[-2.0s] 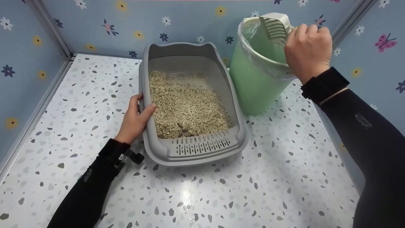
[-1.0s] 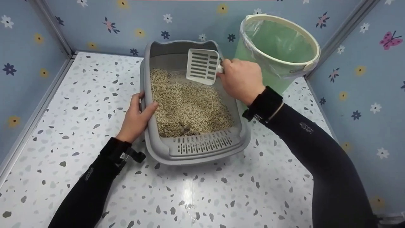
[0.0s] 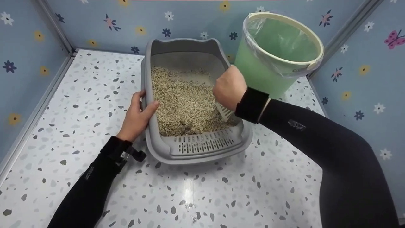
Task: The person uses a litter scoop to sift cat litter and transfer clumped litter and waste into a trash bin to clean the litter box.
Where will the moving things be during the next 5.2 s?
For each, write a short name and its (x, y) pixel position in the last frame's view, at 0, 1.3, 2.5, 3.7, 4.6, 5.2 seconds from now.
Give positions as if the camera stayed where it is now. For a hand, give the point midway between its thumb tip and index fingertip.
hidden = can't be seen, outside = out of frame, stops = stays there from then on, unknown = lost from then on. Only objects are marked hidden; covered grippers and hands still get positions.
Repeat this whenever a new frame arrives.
white slotted litter scoop: (224, 110) (226, 114) (197, 119) (176, 118) stops
bunch of gray litter clumps: (187, 127) (187, 127) (178, 121) (170, 115) stops
right hand: (224, 91) (223, 95) (207, 111) (187, 112) stops

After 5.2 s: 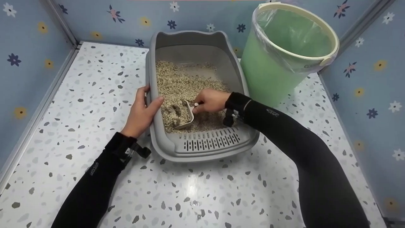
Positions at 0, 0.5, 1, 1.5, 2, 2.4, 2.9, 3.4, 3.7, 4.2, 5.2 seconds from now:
white slotted litter scoop: (181, 114) (180, 114) (181, 113) (182, 107) (185, 93) (196, 91) (206, 91) (207, 92) (202, 93) (207, 91) (202, 86)
bunch of gray litter clumps: (177, 111) (181, 111) (184, 109) (189, 106) (195, 94) (206, 92) (215, 92) (216, 94) (212, 95) (217, 94) (211, 89)
oblong gray litter clump: hidden hidden hidden hidden hidden hidden (180, 85) (169, 110) stops
right hand: (194, 107) (192, 109) (195, 104) (200, 102) (208, 93) (219, 94) (225, 97) (224, 98) (223, 101) (225, 98) (225, 96)

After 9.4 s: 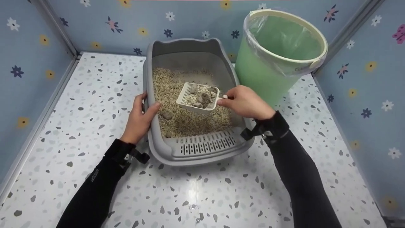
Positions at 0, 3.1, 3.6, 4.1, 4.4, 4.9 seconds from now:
white slotted litter scoop: (199, 98) (215, 96) (206, 95) (214, 92) (211, 96) (206, 100)
bunch of gray litter clumps: (204, 99) (215, 97) (210, 96) (216, 94) (214, 98) (210, 100)

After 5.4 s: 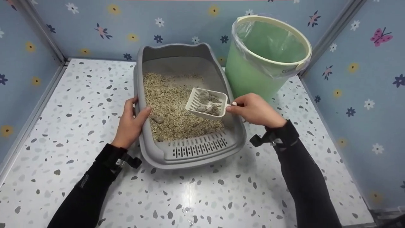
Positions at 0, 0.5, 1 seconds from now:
white slotted litter scoop: (208, 103) (209, 91) hidden
bunch of gray litter clumps: (209, 104) (212, 93) hidden
right hand: (224, 107) (232, 98) unknown

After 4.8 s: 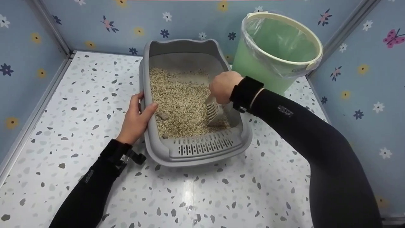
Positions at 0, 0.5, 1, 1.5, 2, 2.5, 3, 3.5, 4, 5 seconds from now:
white slotted litter scoop: (214, 111) (199, 109) (180, 114) (175, 116) (174, 114) (174, 114) (173, 115) (170, 113) (171, 112) (170, 90)
oblong gray litter clump: (163, 115) (163, 115) hidden hidden hidden hidden hidden hidden hidden (159, 79)
right hand: (219, 92) (206, 99) (190, 106) (185, 110) (185, 109) (184, 111) (183, 112) (180, 110) (179, 110) (185, 96)

